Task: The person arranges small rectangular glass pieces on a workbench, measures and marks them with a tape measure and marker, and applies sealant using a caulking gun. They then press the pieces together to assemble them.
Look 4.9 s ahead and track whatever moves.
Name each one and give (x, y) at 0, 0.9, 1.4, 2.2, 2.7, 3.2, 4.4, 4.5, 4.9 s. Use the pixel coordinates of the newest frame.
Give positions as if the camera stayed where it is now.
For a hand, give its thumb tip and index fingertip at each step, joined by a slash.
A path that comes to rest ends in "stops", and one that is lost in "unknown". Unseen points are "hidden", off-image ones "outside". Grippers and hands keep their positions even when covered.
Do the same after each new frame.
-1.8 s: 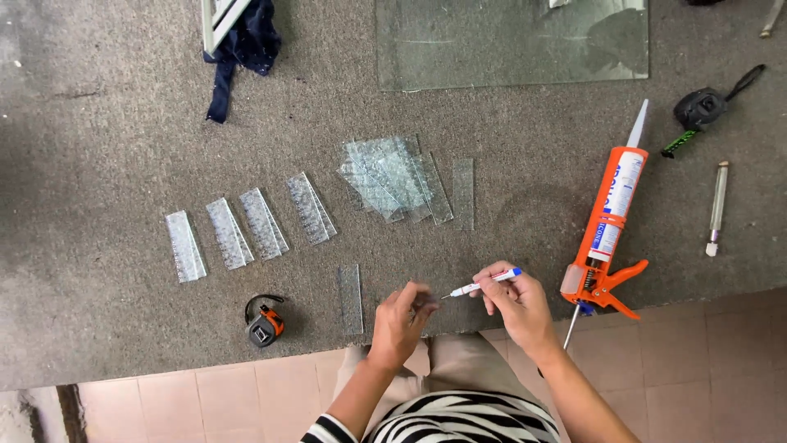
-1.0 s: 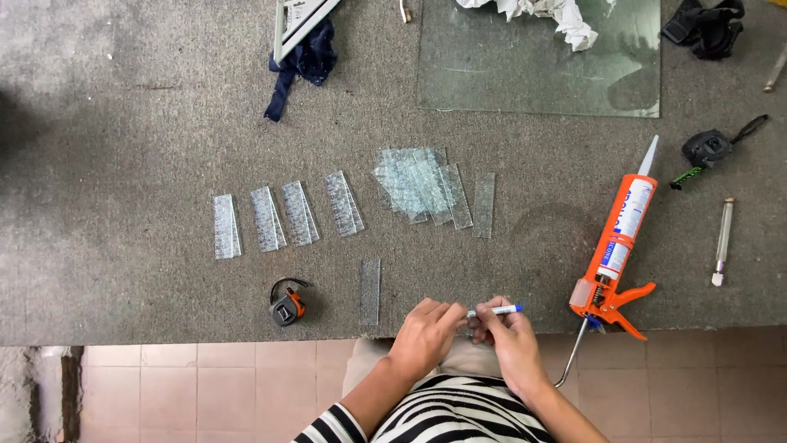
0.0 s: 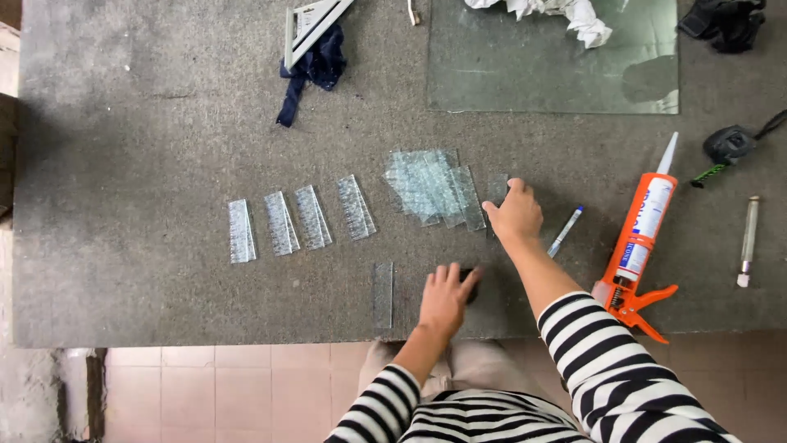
small rectangular glass strip: (382, 294) (369, 289) (340, 305) (340, 304) (300, 304) (303, 310) (298, 315) (291, 313) (273, 313)
small rectangular glass strip: (497, 197) (426, 282) (395, 296) (389, 292) (345, 298) (354, 300) (333, 306) stops
left hand: (458, 305)/(477, 273) (375, 291)/(364, 268) (334, 295)/(318, 278) (398, 307)/(375, 263) (312, 311)/(282, 281) (296, 302)/(297, 291) (299, 323)/(299, 325) (291, 320)/(292, 323) (276, 322)/(277, 321)
right hand: (488, 204)/(513, 185) (432, 277)/(429, 271) (465, 295)/(461, 280) (527, 318)/(529, 296) (333, 315)/(348, 273) (352, 309)/(351, 292) (620, 356)/(645, 309) (616, 354)/(647, 305) (610, 330)/(622, 317)

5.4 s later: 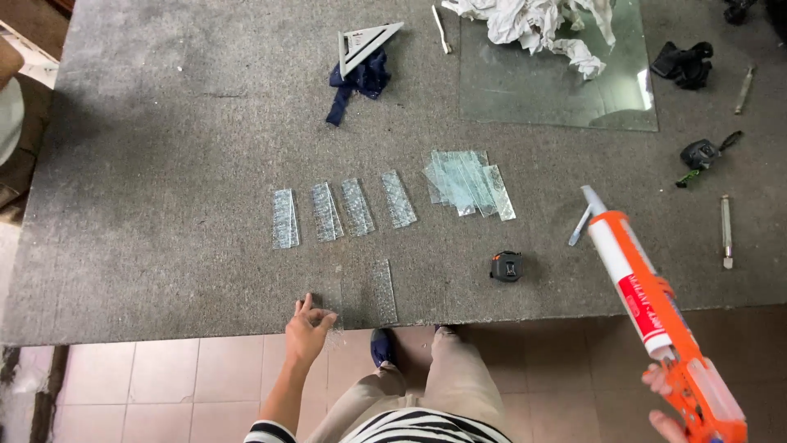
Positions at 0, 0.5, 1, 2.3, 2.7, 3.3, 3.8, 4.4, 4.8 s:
orange caulking gun: (649, 308) (478, 339) (455, 330) (450, 329) (465, 336) (488, 372) (482, 370) (481, 368) (590, 332)
small rectangular glass strip: (328, 299) (341, 319) (339, 322) stops
left hand: (333, 316)/(333, 318) (336, 326)/(334, 332) (335, 330)/(331, 324) (335, 333)/(335, 338) stops
right hand: (652, 403)/(659, 389) (519, 424)/(508, 404) (493, 406)/(483, 390) (493, 403)/(483, 393) (510, 416)/(498, 402) outside outside outside/(521, 441) (639, 433)/(629, 407)

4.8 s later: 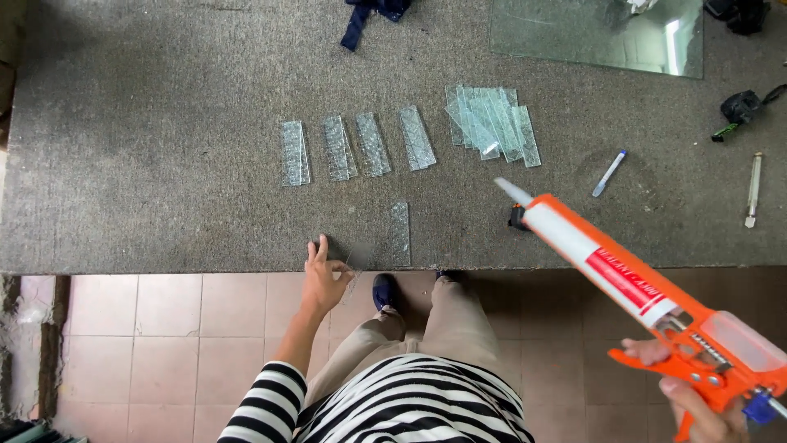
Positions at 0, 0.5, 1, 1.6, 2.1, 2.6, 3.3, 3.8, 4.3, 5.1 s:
orange caulking gun: (627, 277) (664, 187) (642, 218) stops
small rectangular glass strip: (350, 265) (367, 248) (385, 246) (411, 231) (409, 224) stops
left hand: (352, 273)/(349, 276) (363, 252)/(372, 254) (384, 251)/(388, 248) (397, 229)/(396, 223) (389, 202)/(385, 196) stops
right hand: (662, 374)/(654, 351) (636, 247)/(659, 235) unknown

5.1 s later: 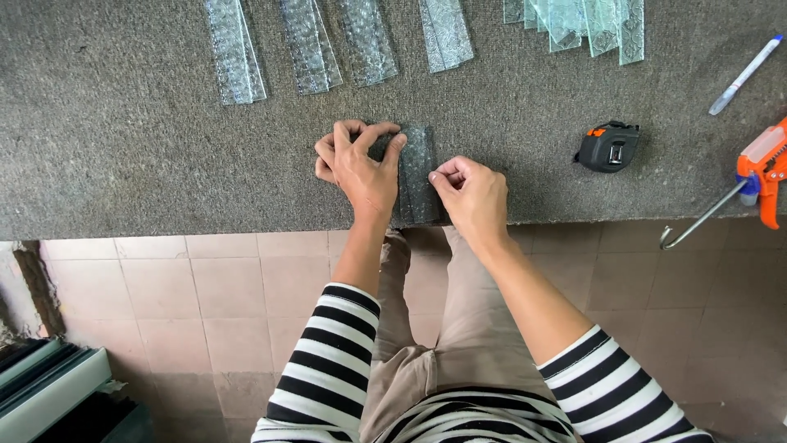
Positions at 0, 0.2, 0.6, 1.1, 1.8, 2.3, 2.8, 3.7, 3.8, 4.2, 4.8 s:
small rectangular glass strip: (419, 174) (420, 173) (419, 173) (416, 172) (417, 171) (417, 171) (416, 171) (421, 182) (423, 185) stops
left hand: (401, 136)/(392, 133) (401, 136)/(392, 133) (401, 135)/(392, 133) (398, 136)/(391, 130) (398, 135)/(392, 130) (399, 136)/(392, 131) (400, 134)/(392, 129) (386, 147)/(392, 146) (379, 179)/(379, 170) (408, 214)/(402, 206) (414, 214)/(413, 205)
right hand: (435, 177)/(436, 177) (435, 177)/(436, 177) (436, 178)/(437, 178) (426, 191)/(420, 164) (420, 194)/(416, 165) (420, 194)/(417, 165) (421, 192)/(419, 154) (406, 250)/(402, 236) (407, 253)/(406, 237) (413, 243)/(411, 239) (416, 244)/(416, 244)

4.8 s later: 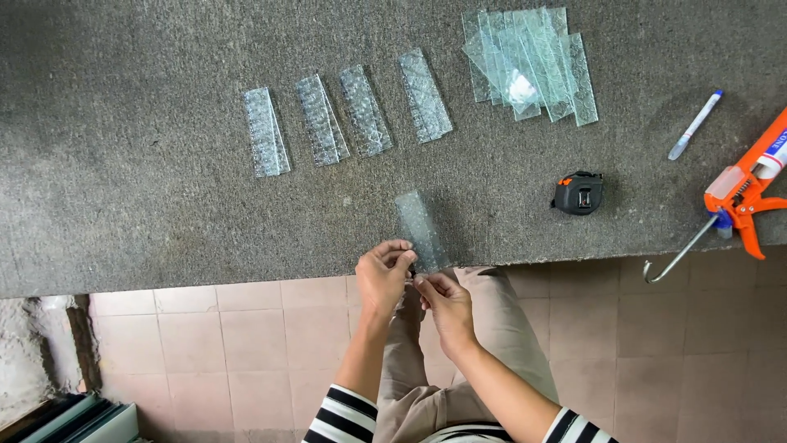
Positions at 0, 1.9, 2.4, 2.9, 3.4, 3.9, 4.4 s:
small rectangular glass strip: (423, 231) (219, 145) (218, 147) (210, 140) (207, 141) stops
small rectangular glass strip: (417, 234) (215, 147) (214, 149) (205, 142) (201, 143) stops
left hand: (411, 255)/(410, 247) (193, 120)/(189, 106) (197, 116)/(193, 105) (189, 105)/(189, 99) (183, 109)/(180, 101) (188, 110)/(178, 100) (192, 111)/(184, 103)

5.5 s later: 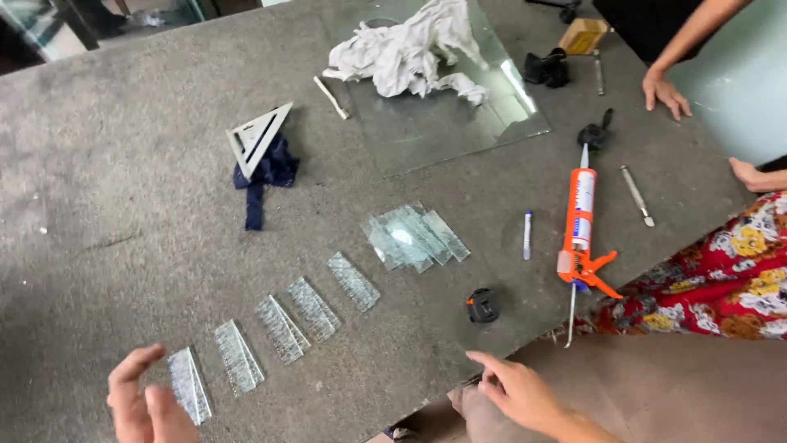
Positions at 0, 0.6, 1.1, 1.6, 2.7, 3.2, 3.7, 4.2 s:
small rectangular glass strip: hidden hidden (447, 238) (429, 242) (483, 293) (518, 229) stops
right hand: (485, 384)/(467, 356) (467, 274)/(458, 264) (456, 256)/(452, 238) (441, 265)/(446, 256) (500, 297)/(493, 303) (519, 243)/(516, 236) unknown

